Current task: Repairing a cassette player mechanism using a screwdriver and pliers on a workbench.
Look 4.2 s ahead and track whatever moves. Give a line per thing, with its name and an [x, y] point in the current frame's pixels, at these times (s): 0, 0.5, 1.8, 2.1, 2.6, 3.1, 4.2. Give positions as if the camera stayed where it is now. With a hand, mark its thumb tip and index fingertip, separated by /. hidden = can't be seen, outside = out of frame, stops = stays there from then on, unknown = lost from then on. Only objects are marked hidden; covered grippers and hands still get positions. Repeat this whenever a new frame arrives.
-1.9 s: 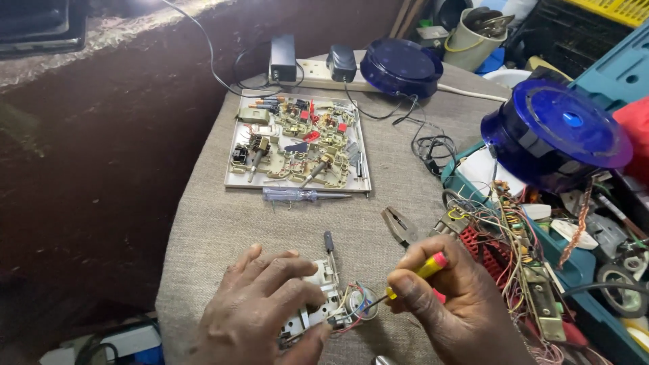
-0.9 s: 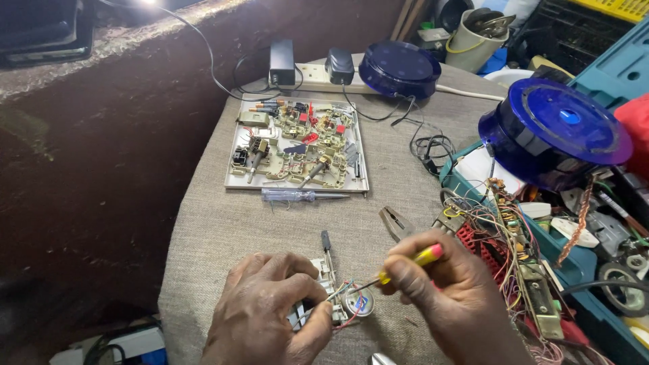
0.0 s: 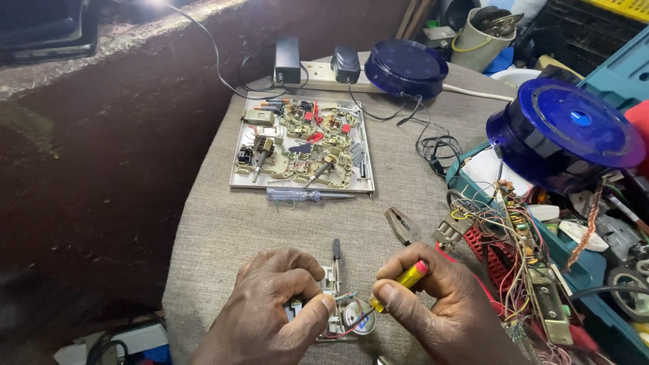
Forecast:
yellow screwdriver with red cap: [381, 301] [368, 295] [391, 261] [402, 300] [386, 310] [396, 295] [440, 264]
left hand: [330, 302]/[318, 312] [321, 313]/[319, 313] [335, 299]/[312, 300] [306, 286]/[310, 288] [329, 339]/[317, 313] [319, 301]/[311, 306] [337, 349]/[320, 277]
right hand: [381, 289]/[383, 286] [373, 304]/[367, 287] [391, 271]/[383, 254] [408, 283]/[403, 292] [388, 296]/[388, 305] [403, 278]/[396, 280] [447, 268]/[449, 255]

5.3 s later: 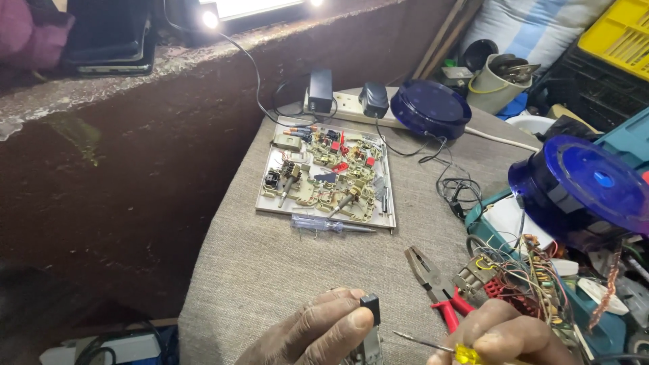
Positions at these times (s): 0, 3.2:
left hand: outside/[362, 315] outside/[358, 282]

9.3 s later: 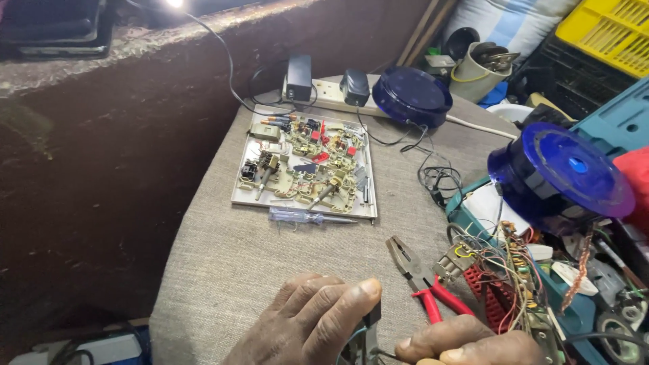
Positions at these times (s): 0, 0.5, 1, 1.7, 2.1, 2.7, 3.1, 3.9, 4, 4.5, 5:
yellow screwdriver with red cap: hidden [430, 358] [424, 359] [426, 360] [423, 361] [424, 362] [425, 364] outside outside outside [406, 362]
metal cassette player mechanism: [362, 345] [360, 344] [357, 342] [359, 345] [360, 343] [362, 344] [366, 351] [323, 354] [316, 357] [318, 342] [327, 343]
left hand: outside/[364, 285] outside/[359, 281] [369, 354]/[349, 270] [359, 309]/[362, 282] [359, 322]/[358, 271] [369, 335]/[365, 278] [366, 334]/[371, 286] outside/[323, 285] outside/[314, 286] [299, 347]/[252, 342] [265, 345]/[314, 310]

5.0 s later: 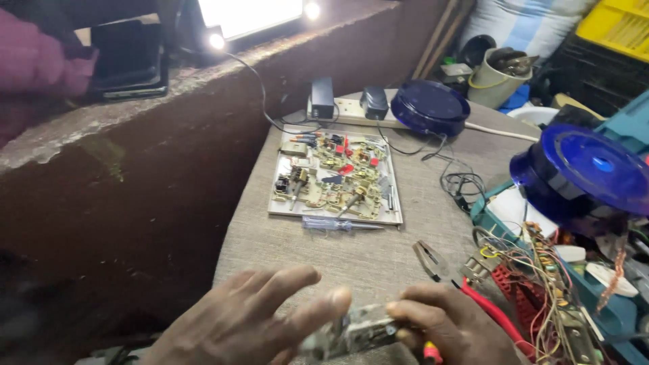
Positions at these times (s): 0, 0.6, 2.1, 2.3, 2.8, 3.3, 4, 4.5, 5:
yellow screwdriver with red cap: [429, 349] [443, 322] [438, 310] [440, 320] hidden hidden hidden hidden hidden
metal cassette player mechanism: [355, 331] [365, 313] [365, 317] [365, 316] [365, 315] [363, 317] stops
left hand: [300, 333]/[342, 297] [321, 293]/[336, 245] [348, 270]/[341, 262] [348, 268]/[343, 273] [352, 266]/[343, 276] [348, 262]/[345, 261] [352, 265]/[341, 269] [363, 259]/[352, 256] [356, 263]/[357, 236]
right hand: [400, 333]/[386, 308] [400, 301]/[390, 300] [376, 297]/[408, 303] [378, 303]/[389, 302] [382, 306]/[384, 298] [392, 310]/[387, 293] [403, 314]/[383, 297] [389, 316]/[383, 296] [394, 315]/[385, 295]

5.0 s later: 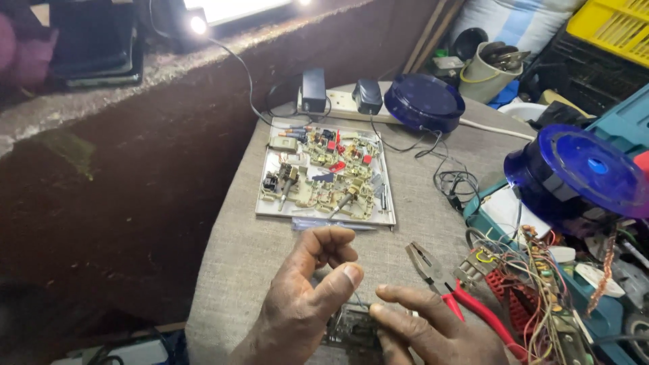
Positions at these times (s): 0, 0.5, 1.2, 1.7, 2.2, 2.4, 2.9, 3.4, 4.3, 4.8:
yellow screwdriver with red cap: hidden hidden [442, 356] [447, 360] outside outside [477, 352] outside outside outside
metal cassette player mechanism: [359, 331] [368, 328] [366, 330] [366, 333] [366, 348] [363, 349] [365, 358] [361, 359] [343, 356] [345, 357]
left hand: [353, 270]/[353, 240] [364, 275]/[365, 255] [359, 281]/[365, 249] [357, 288]/[364, 254] [348, 358]/[352, 276] outside/[346, 274] outside/[332, 271] [319, 361]/[301, 295] outside/[308, 292] outside/[314, 296]
right hand: [390, 322]/[382, 303] [397, 326]/[388, 307] [383, 309]/[385, 303] [385, 321]/[388, 300] [429, 350]/[423, 352] [427, 364]/[421, 360] [408, 353]/[409, 325] outside/[389, 355] outside/[366, 320] outside/[366, 316]

